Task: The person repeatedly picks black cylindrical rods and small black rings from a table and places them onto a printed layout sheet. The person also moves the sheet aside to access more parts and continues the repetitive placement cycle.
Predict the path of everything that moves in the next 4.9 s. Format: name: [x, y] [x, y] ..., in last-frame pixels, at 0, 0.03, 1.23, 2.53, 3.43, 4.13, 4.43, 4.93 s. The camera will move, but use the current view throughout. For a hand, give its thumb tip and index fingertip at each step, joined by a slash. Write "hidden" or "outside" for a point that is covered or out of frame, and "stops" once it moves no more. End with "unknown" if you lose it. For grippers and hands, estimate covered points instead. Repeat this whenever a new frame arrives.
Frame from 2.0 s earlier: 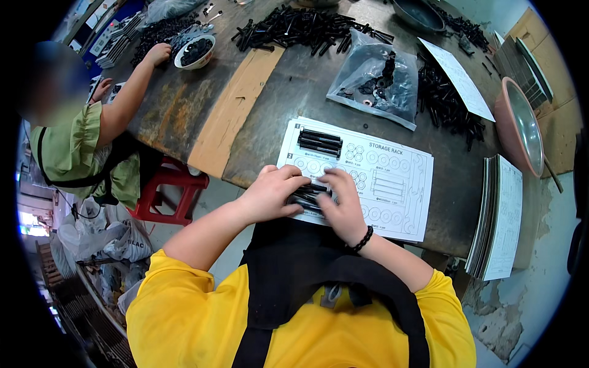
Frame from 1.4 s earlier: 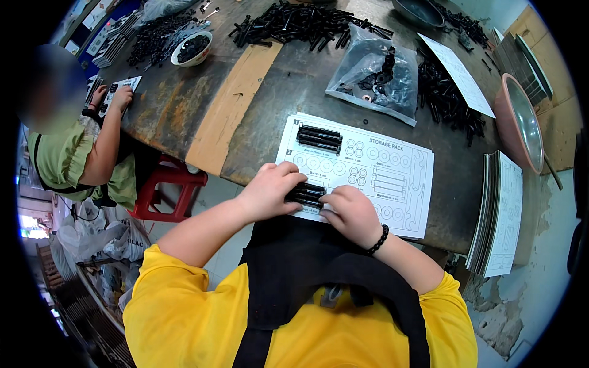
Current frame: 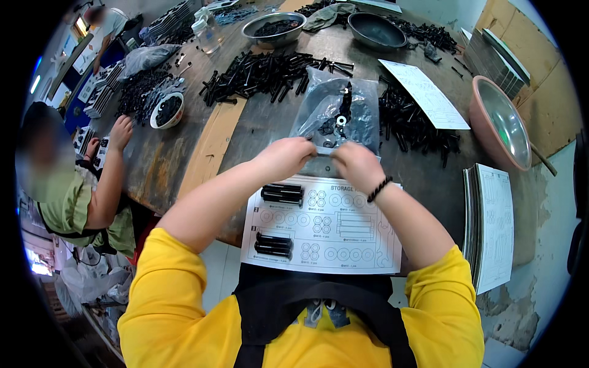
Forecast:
set of four black washers: hidden hidden [366, 129] [356, 200] stops
set of four black washers: hidden hidden hidden hidden hidden hidden [337, 109] [347, 123]
left hand: [309, 160]/[311, 156] [314, 155]/[319, 151] [305, 140]/[309, 135] [333, 204]/[346, 200] [325, 199]/[341, 193] [329, 114]/[329, 107] [326, 116]/[326, 111] [341, 121]/[342, 118]
right hand: [335, 166]/[332, 164] [338, 156]/[336, 154] [369, 127]/[366, 123] [373, 207]/[365, 204] [382, 194]/[375, 189] [347, 111]/[347, 113] [341, 112]/[346, 111] [352, 120]/[349, 123]

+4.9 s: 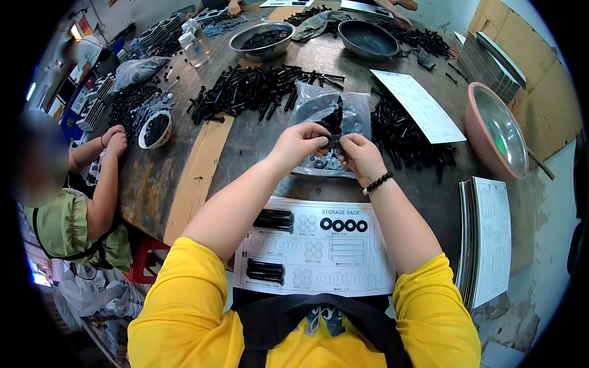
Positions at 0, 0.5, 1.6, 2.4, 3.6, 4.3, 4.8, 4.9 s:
set of four black washers: [334, 142] [360, 242] [352, 271] [335, 274] stops
set of four black washers: hidden hidden hidden hidden [330, 143] [333, 222] [327, 227] [321, 226]
left hand: [327, 141]/[328, 137] [315, 245]/[316, 236] [330, 280]/[345, 276] [309, 273]/[323, 267] [332, 147]/[332, 142] [325, 234]/[332, 216] [258, 211]/[258, 205] [247, 211]/[246, 207]
right hand: [339, 138]/[336, 141] [362, 241]/[358, 236] [369, 281]/[364, 277] [354, 276]/[347, 270] [362, 226]/[360, 219] [334, 228]/[334, 221] [329, 227]/[330, 224] [326, 226]/[326, 224]

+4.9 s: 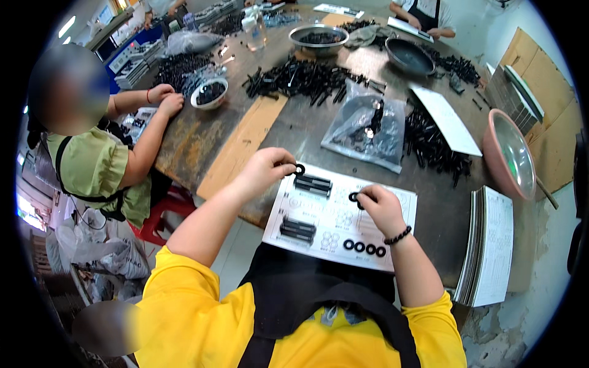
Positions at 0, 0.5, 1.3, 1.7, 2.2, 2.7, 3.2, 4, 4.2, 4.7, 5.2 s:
printed layout sheet: [339, 218] [339, 218] [339, 218] [339, 218] [341, 219] [340, 217] [267, 201] [211, 173] [203, 167] stops
bunch of black bolts: [297, 230] [297, 230] [297, 230] [297, 230] [296, 231] [291, 231] [214, 202] [169, 170] stops
set of four black washers: [372, 201] [372, 201] [372, 201] [372, 201] [372, 202] [367, 200] [289, 181] [224, 156] stops
set of four black washers: [364, 248] [364, 248] [364, 248] [364, 248] [363, 250] [357, 248] [276, 224] [206, 190] [200, 187] stops
set of four black washers: [354, 197] [313, 208] [312, 207] [312, 207] [310, 208] [304, 206] [232, 183] [182, 156] stops
left hand: [294, 172]/[293, 169] [300, 205]/[301, 198] [280, 207]/[293, 204] [276, 204]/[286, 198] [264, 235]/[262, 225] [261, 229]/[262, 225] [198, 194]/[200, 195] [153, 170]/[148, 171] [170, 150]/[162, 143] [259, 95]/[250, 82] [263, 69]/[253, 71]
right hand: [359, 198]/[358, 198] [328, 210]/[329, 206] [340, 219]/[333, 214] [352, 218]/[346, 210] [412, 235]/[411, 225] [422, 228]/[415, 222] [351, 208]/[341, 205] [256, 174]/[251, 174] [278, 187]/[273, 185] [355, 195]/[352, 192] [355, 202]/[351, 197]

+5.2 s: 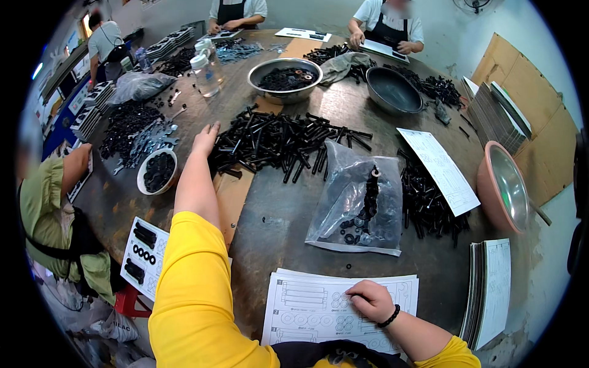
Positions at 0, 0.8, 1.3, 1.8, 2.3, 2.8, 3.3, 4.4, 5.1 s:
bunch of black bolts: hidden hidden [280, 195] [269, 215] [306, 252] [317, 282] [302, 290] [304, 290] [292, 288]
left hand: [221, 123]/[210, 124] [266, 162]/[259, 152] [285, 194]/[275, 189] [272, 216]/[266, 202] [315, 257]/[313, 249] [307, 286]/[313, 268] [286, 291]/[298, 272] [295, 298]/[301, 274] [353, 295]/[358, 280]
right hand: [353, 299]/[348, 294] [350, 298]/[348, 293] [350, 291]/[347, 287] [346, 286]/[344, 282] [336, 279]/[334, 261] [356, 281]/[347, 277] [307, 309]/[305, 301] [360, 290]/[357, 281] [417, 209]/[413, 197]

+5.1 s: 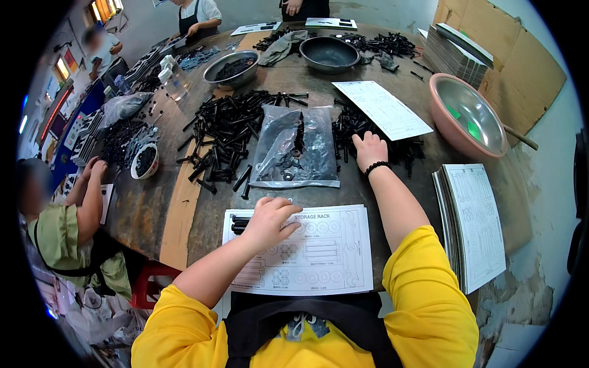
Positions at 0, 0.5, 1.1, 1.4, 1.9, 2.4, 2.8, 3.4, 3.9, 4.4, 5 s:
bunch of black bolts: [242, 224] [242, 224] [253, 225] [255, 222] [252, 226] stops
bunch of black bolts: hidden hidden [351, 145] [375, 150] [336, 198] [274, 249] [240, 270] [243, 270] [251, 273] stops
left hand: [296, 226]/[297, 211] [275, 239]/[277, 227] [254, 240]/[256, 230] [269, 230]/[269, 216] [337, 213]/[333, 205] [240, 260]/[246, 249] [240, 282]/[241, 262] [245, 278]/[248, 255] [251, 284]/[251, 260] [230, 271]/[243, 262] [238, 262]/[233, 261]
right hand: [362, 148]/[356, 138] [357, 146]/[355, 145] [353, 148]/[352, 148] [369, 147]/[369, 144] [340, 192]/[338, 182] [304, 237]/[301, 225] [255, 273]/[256, 264] [256, 278]/[257, 270] [274, 258]/[271, 244] [269, 285]/[270, 284] [269, 286]/[270, 285]

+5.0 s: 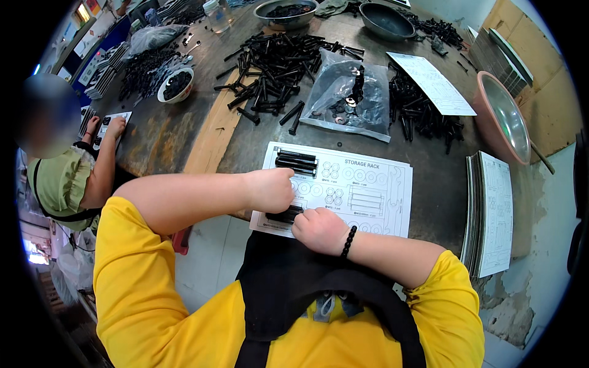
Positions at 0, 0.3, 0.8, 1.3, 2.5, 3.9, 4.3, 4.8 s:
left hand: [272, 201]/[267, 200] [270, 196]/[264, 196] [321, 115]/[321, 97] [358, 66]/[348, 58] [368, 54]/[363, 52] [331, 141]/[331, 133] [320, 132]/[322, 125] [316, 143]/[318, 135]
right hand: [302, 232]/[304, 231] [303, 233]/[305, 231] [360, 150]/[362, 140] [368, 151]/[366, 149] [365, 151]/[365, 151] [352, 147]/[351, 137] [344, 152]/[351, 142] [352, 150]/[352, 146]

